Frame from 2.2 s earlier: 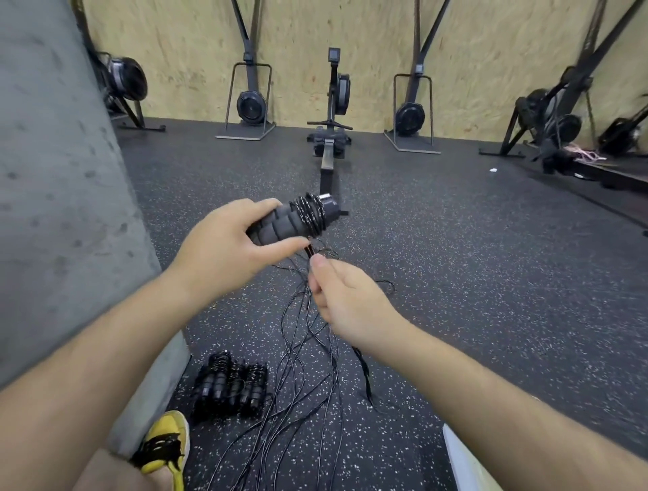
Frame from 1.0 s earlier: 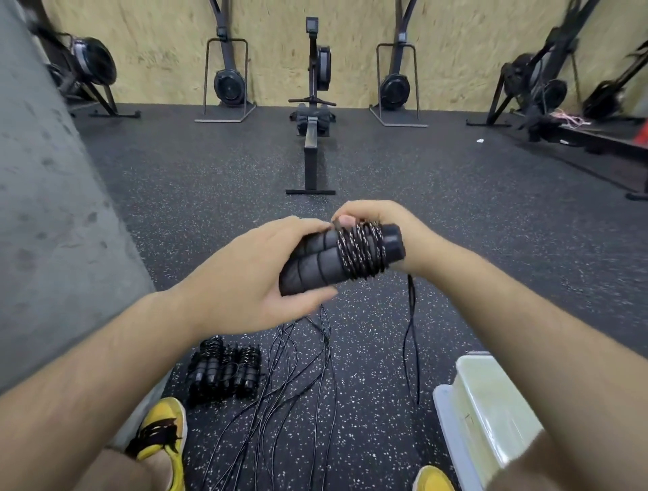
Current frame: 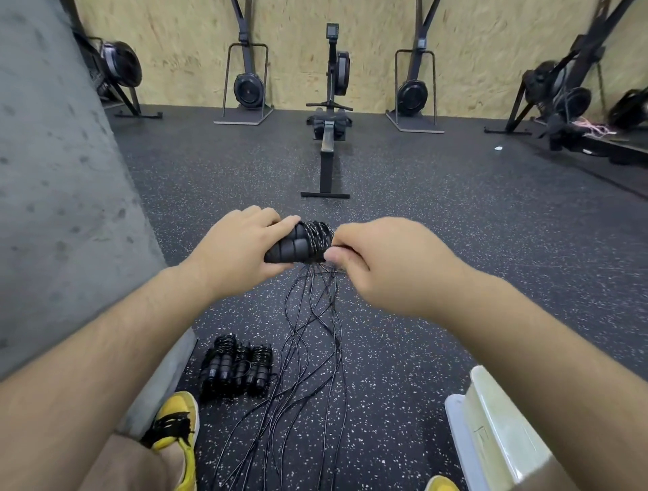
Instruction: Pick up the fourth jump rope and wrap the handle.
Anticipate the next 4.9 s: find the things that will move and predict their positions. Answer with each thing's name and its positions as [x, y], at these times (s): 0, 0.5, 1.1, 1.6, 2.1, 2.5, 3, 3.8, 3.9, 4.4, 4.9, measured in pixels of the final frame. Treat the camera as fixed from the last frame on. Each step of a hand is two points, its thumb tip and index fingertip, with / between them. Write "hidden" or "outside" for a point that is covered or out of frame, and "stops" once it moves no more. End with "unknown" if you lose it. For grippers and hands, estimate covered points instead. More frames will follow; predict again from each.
black jump rope with foam handles: [300, 243] [354, 271] [313, 227] [317, 261] [366, 264] [316, 212] [294, 203] [310, 205] [310, 203] [314, 204] [302, 201]
left hand: [287, 267]/[290, 221] [340, 297]/[350, 246] [291, 250]/[288, 216] [294, 276]/[304, 246] [351, 297]/[344, 241] [327, 238]/[301, 190] [300, 206]/[324, 177] [304, 191]/[320, 175] [305, 189]/[320, 171] [307, 196]/[325, 178] [300, 230]/[317, 169]
right hand: [327, 246]/[348, 258] [360, 218]/[366, 226] [314, 262]/[317, 280] [330, 238]/[342, 246] [362, 229]/[366, 239] [292, 283]/[294, 275] [291, 251]/[293, 242] [339, 220]/[332, 197] [344, 221]/[339, 215] [332, 229]/[335, 242] [324, 228]/[319, 229]

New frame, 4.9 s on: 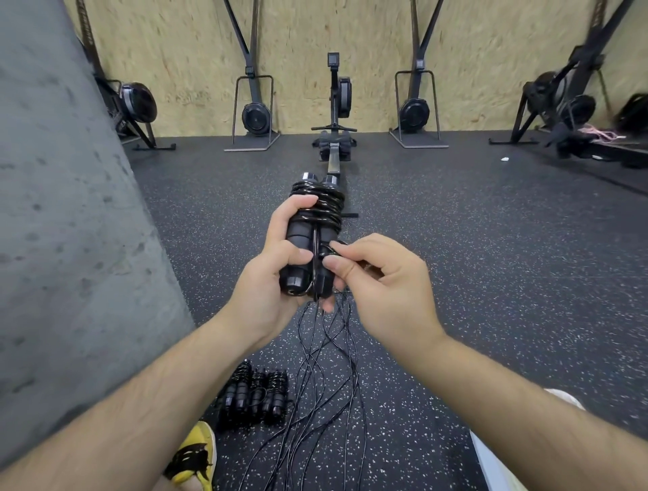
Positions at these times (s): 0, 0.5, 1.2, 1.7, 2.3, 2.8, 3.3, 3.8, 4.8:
black jump rope with foam handles: [313, 234] [308, 231] [319, 232] [310, 229] [329, 234] [332, 233] [322, 224] [315, 221] [323, 281]
left hand: [311, 262]/[325, 203] [305, 261]/[319, 199] [320, 267]/[331, 201] [318, 261]/[321, 199] [337, 277]/[341, 207] [343, 275]/[343, 212] [339, 264]/[329, 202] [333, 264]/[325, 198] [335, 308]/[353, 247]
right hand: [334, 259]/[330, 261] [324, 264]/[318, 266] [335, 261]/[319, 269] [331, 262]/[332, 242] [330, 243]/[328, 264] [339, 266]/[335, 271] [333, 258]/[327, 262] [333, 240]/[315, 226] unknown

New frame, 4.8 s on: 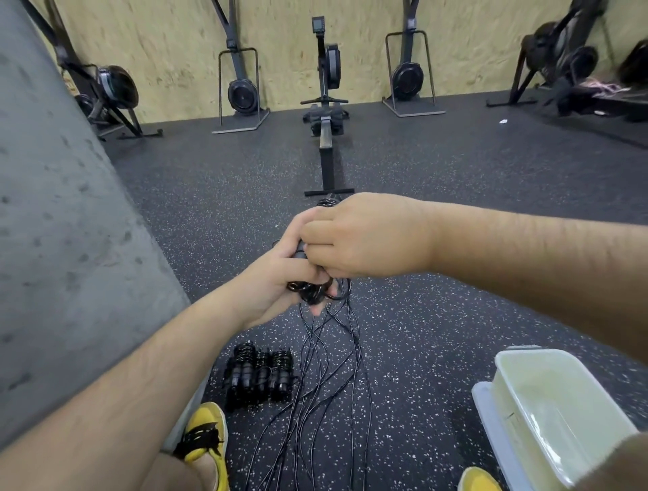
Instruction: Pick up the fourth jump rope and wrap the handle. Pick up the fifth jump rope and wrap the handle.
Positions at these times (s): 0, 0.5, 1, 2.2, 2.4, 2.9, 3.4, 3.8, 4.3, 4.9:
black jump rope with foam handles: [312, 257] [311, 249] [290, 255] [239, 302] [258, 329] [272, 363] [254, 361] stops
black jump rope with foam handles: hidden hidden hidden hidden hidden hidden outside outside [367, 486] [371, 348]
left hand: [324, 283]/[340, 220] [332, 277]/[333, 228] [306, 281]/[300, 226] [218, 321]/[218, 298] [239, 344]/[242, 324] [261, 375]/[261, 362] [341, 399]/[342, 402] [358, 439]/[358, 436] [373, 410]/[382, 411] [362, 291]/[371, 305]

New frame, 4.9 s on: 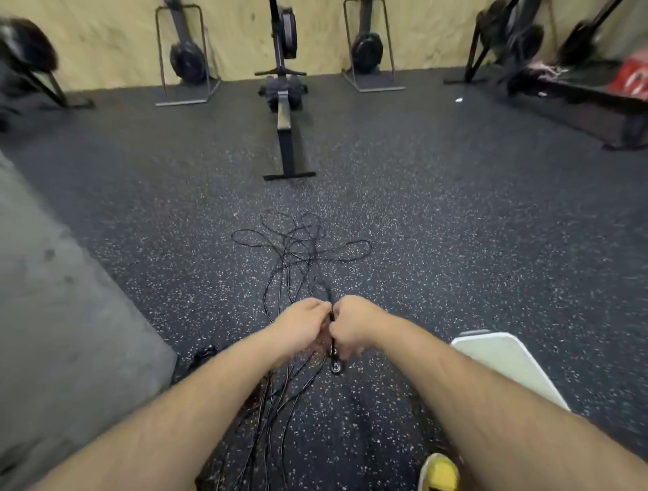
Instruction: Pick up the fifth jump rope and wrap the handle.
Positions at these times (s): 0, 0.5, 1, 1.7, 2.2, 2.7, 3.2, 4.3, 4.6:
black jump rope with foam handles: [335, 362] [316, 416] [301, 363] [312, 374] [306, 343] [308, 326] [317, 314] [329, 301] [296, 270]
left hand: [324, 303]/[333, 317] [322, 287]/[332, 300] [314, 300]/[322, 308] [307, 268]/[316, 273] [306, 250]/[315, 261] [301, 253]/[320, 264] [305, 257]/[312, 264] [303, 310]/[311, 265] [282, 294]/[278, 256]
right hand: [334, 335]/[334, 336] [345, 304]/[340, 318] [332, 271]/[325, 277] [313, 267]/[297, 260] [338, 243]/[336, 224] [305, 263]/[312, 268] [307, 242]/[305, 255] [304, 310]/[314, 302] [308, 302]/[298, 246]

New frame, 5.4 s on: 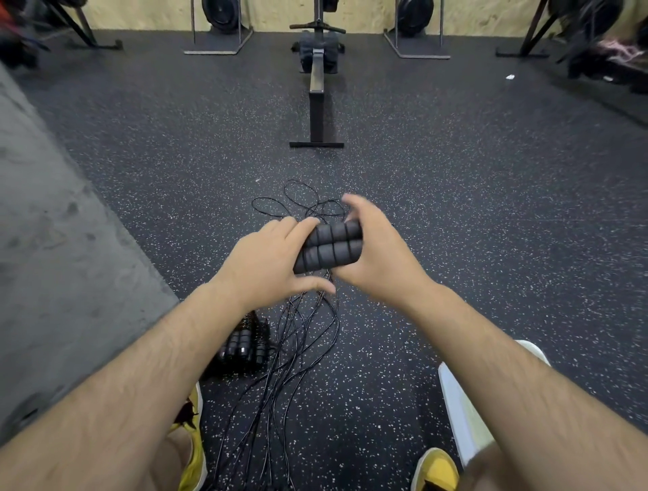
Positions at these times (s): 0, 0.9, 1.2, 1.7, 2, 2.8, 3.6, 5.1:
black jump rope with foam handles: [326, 246] [322, 234] [305, 251] [317, 239] [316, 238] [323, 247] [323, 268] [328, 276]
left hand: [339, 288]/[313, 223] [331, 274]/[317, 208] [304, 282]/[296, 219] [327, 267]/[298, 211] [339, 260]/[297, 220] [334, 273]/[307, 219] [338, 295]/[332, 243] [343, 306]/[336, 258]
right hand: [332, 263]/[342, 199] [275, 292]/[266, 296] [342, 256]/[334, 266] [345, 202]/[343, 227] [338, 204]/[341, 227] [334, 248]/[348, 243] [355, 229]/[359, 233] [360, 241]/[361, 241]

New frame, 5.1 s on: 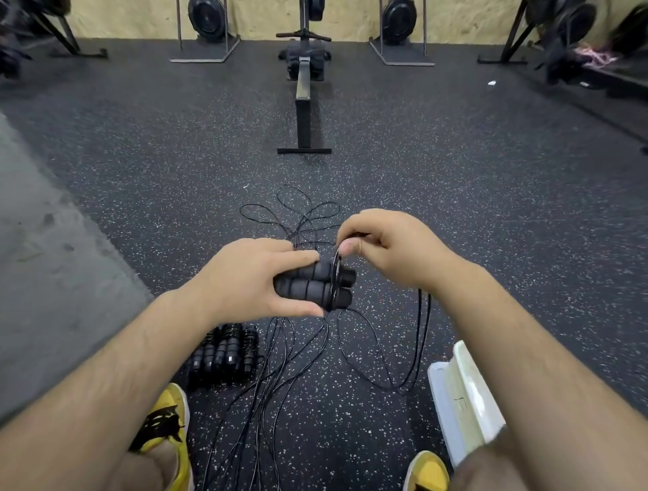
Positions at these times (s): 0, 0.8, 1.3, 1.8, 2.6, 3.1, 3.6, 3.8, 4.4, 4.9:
black jump rope with foam handles: [308, 281] [300, 243] [266, 248] [305, 289] [291, 234] [287, 255] [334, 287] [334, 271] [291, 240] [283, 256]
left hand: [322, 311]/[316, 263] [320, 268]/[304, 222] [282, 272]/[268, 228] [317, 316]/[314, 264] [301, 261]/[287, 212] [293, 276]/[284, 232] [338, 316]/[336, 259] [330, 306]/[332, 241] [290, 267]/[283, 215] [279, 285]/[286, 232]
right hand: [339, 245]/[340, 245] [312, 258]/[313, 279] [297, 275]/[309, 289] [324, 252]/[333, 253] [301, 265]/[304, 283] [316, 274]/[324, 283] [348, 245]/[347, 252] [344, 246]/[339, 249] [291, 270]/[294, 287] [300, 266]/[310, 273]

